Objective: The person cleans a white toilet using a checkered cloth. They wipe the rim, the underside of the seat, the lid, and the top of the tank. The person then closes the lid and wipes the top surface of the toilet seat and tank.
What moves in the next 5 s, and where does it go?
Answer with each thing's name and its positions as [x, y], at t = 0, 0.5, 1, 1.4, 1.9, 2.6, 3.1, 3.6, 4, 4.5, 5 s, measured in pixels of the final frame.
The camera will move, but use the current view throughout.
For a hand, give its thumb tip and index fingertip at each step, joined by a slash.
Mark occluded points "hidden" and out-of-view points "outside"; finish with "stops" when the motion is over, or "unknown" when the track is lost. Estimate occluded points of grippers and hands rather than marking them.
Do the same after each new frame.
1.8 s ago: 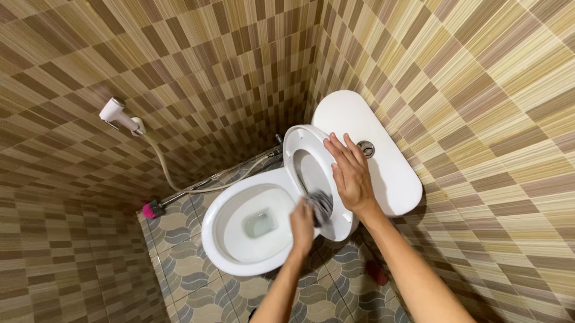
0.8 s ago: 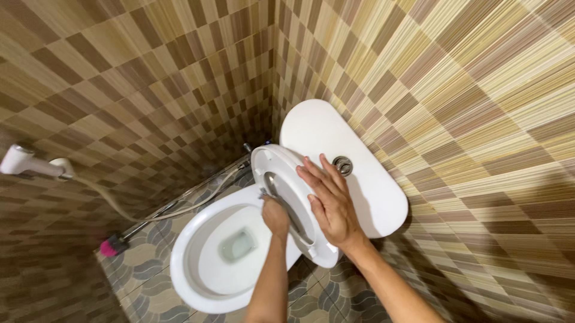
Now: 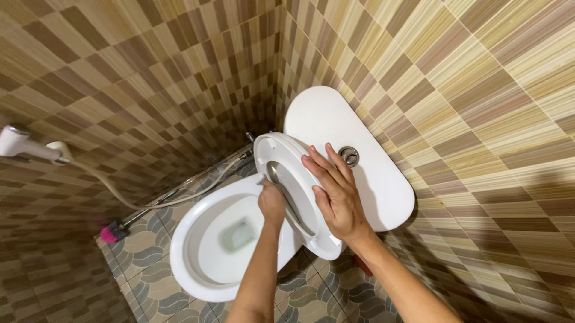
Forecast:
checkered cloth: [265, 183] [294, 216] [289, 241] [291, 224] [290, 205] [287, 159] [256, 140] [266, 149] [258, 163] [263, 149] [274, 161]
white toilet seat and lid: [297, 196] [297, 202] [301, 209] [299, 210] [300, 209] [302, 210] [299, 201] stops
left hand: [273, 187]/[269, 185] [300, 221]/[282, 208] [282, 237]/[280, 227] [291, 230]/[279, 205] [279, 204]/[268, 190] [302, 181]/[285, 152] [265, 138]/[256, 139] [273, 162]/[269, 146] [262, 174]/[258, 157] [272, 171]/[263, 144] [279, 175]/[265, 149]

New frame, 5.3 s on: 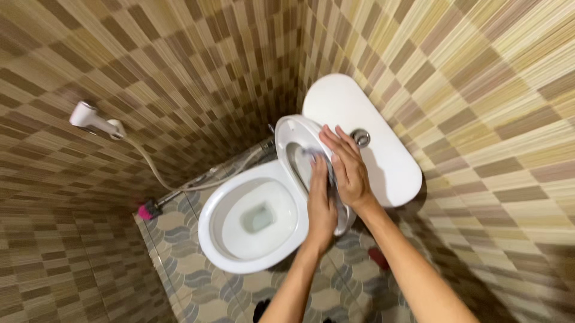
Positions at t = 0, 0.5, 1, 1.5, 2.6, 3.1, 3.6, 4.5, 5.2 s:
checkered cloth: [320, 163] [300, 135] [320, 203] [317, 213] [303, 200] [276, 163] [299, 198] [305, 208] [277, 165]
left hand: [325, 197]/[321, 164] [312, 145]/[301, 126] [351, 231]/[333, 198] [323, 215]/[310, 209] [302, 200]/[309, 195] [281, 159]/[274, 156] [304, 207]/[300, 199] [309, 217]/[304, 209] [277, 170]/[276, 164]

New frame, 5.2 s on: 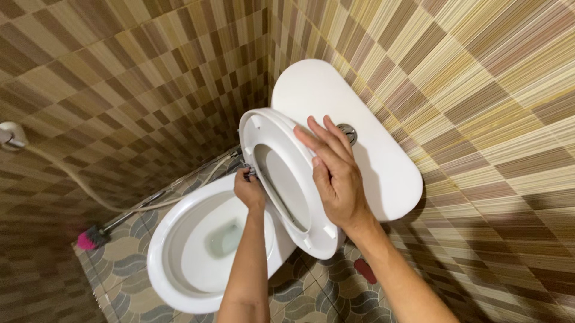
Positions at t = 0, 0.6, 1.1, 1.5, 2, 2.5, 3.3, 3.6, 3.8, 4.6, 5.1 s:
checkered cloth: [249, 171] [286, 227] [349, 181] [404, 165] [186, 193] [201, 154] [185, 165] [177, 171] [172, 175] [247, 204] [297, 224]
white toilet seat and lid: [288, 183] [295, 181] [299, 176] [290, 180] [247, 218] [219, 231] [214, 222] [212, 224] [215, 228] [223, 223] [237, 221]
left hand: [250, 177]/[248, 171] [281, 229]/[278, 223] [324, 203]/[338, 185] [325, 174]/[272, 141] [244, 224]/[203, 202] [183, 215]/[176, 199] [177, 210]/[164, 191] [174, 209]/[162, 193] [156, 208]/[164, 195] [166, 207]/[142, 183] [181, 197]/[158, 172]
right hand: [316, 156]/[299, 131] [321, 155]/[304, 130] [350, 186]/[340, 168] [416, 162]/[419, 127] [184, 223]/[185, 221] [202, 150]/[196, 160] [253, 151]/[254, 150] [240, 150]/[238, 151] [178, 176]/[167, 183] [246, 208]/[251, 188] [291, 224]/[293, 212]

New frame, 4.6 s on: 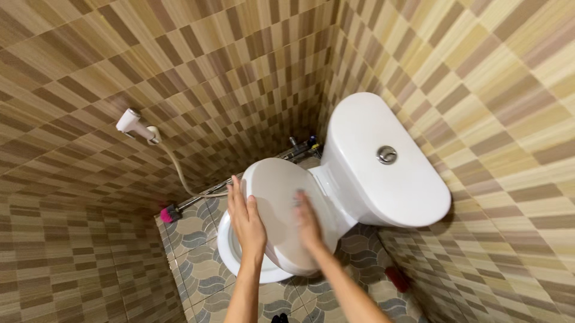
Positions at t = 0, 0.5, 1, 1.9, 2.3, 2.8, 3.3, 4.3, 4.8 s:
checkered cloth: [297, 203] [335, 226] [305, 246] [334, 245] [326, 230] [327, 243] [347, 239] [341, 222] [340, 192]
white toilet seat and lid: [287, 214] [298, 214] [300, 216] [326, 207] [329, 203] [330, 216] [329, 210] [333, 199] [329, 196]
left hand: [249, 197]/[234, 177] [261, 191]/[247, 170] [269, 193]/[251, 171] [318, 189]/[331, 171] [338, 199]/[348, 185] [342, 195]/[349, 190] [344, 194]/[348, 191] [349, 193]/[357, 171] [348, 187]/[354, 161]
right hand: [297, 206]/[301, 191] [330, 225]/[331, 216] [311, 252]/[303, 230] [346, 250]/[344, 238] [343, 243]/[345, 231] [333, 241]/[331, 235] [353, 237]/[356, 225] [339, 221]/[352, 213] [328, 196]/[340, 193]

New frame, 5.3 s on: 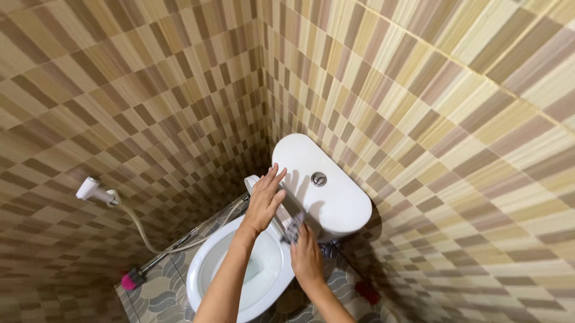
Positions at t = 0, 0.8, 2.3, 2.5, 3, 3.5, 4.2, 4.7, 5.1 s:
checkered cloth: [294, 229] [267, 190] [267, 180] [290, 210] [261, 183] [252, 195] [253, 201] [291, 249] [260, 214]
white toilet seat and lid: [279, 211] [282, 226] [284, 216] [283, 216] [282, 221] [284, 218] [282, 213] stops
left hand: [285, 191]/[285, 169] [278, 209]/[261, 192] [280, 191]/[265, 183] [309, 227]/[295, 213] [270, 188]/[264, 184] [255, 205]/[253, 197] [258, 204]/[262, 198] [293, 253]/[295, 249] [262, 217]/[268, 210]
right hand: [291, 239]/[302, 220] [286, 199]/[280, 182] [280, 180]/[284, 164] [282, 177]/[282, 164] [282, 181]/[280, 167] [276, 185]/[280, 169] stops

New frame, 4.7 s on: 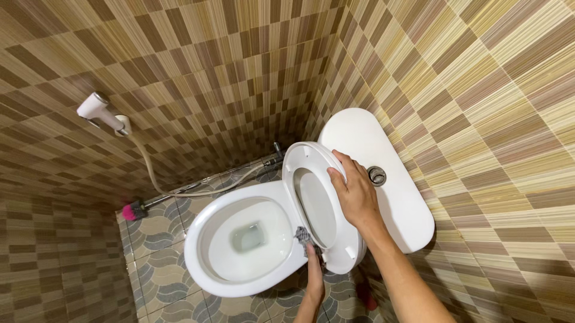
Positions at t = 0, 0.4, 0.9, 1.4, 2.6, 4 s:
checkered cloth: [305, 239] [283, 191] [315, 246] [332, 240] [325, 196] [259, 233]
white toilet seat and lid: [323, 207] [319, 209] [320, 204] [319, 203] [319, 204] [331, 198]
left hand: [308, 245]/[308, 238] [284, 196]/[291, 189] [329, 256]/[320, 247] [351, 270]/[335, 244] [344, 233]/[332, 205] [258, 248]/[265, 231]
right hand: [330, 170]/[336, 153] [328, 170]/[333, 155] [329, 169]/[334, 155] [328, 167]/[331, 155] [341, 165]/[333, 154] [264, 239]/[266, 221]

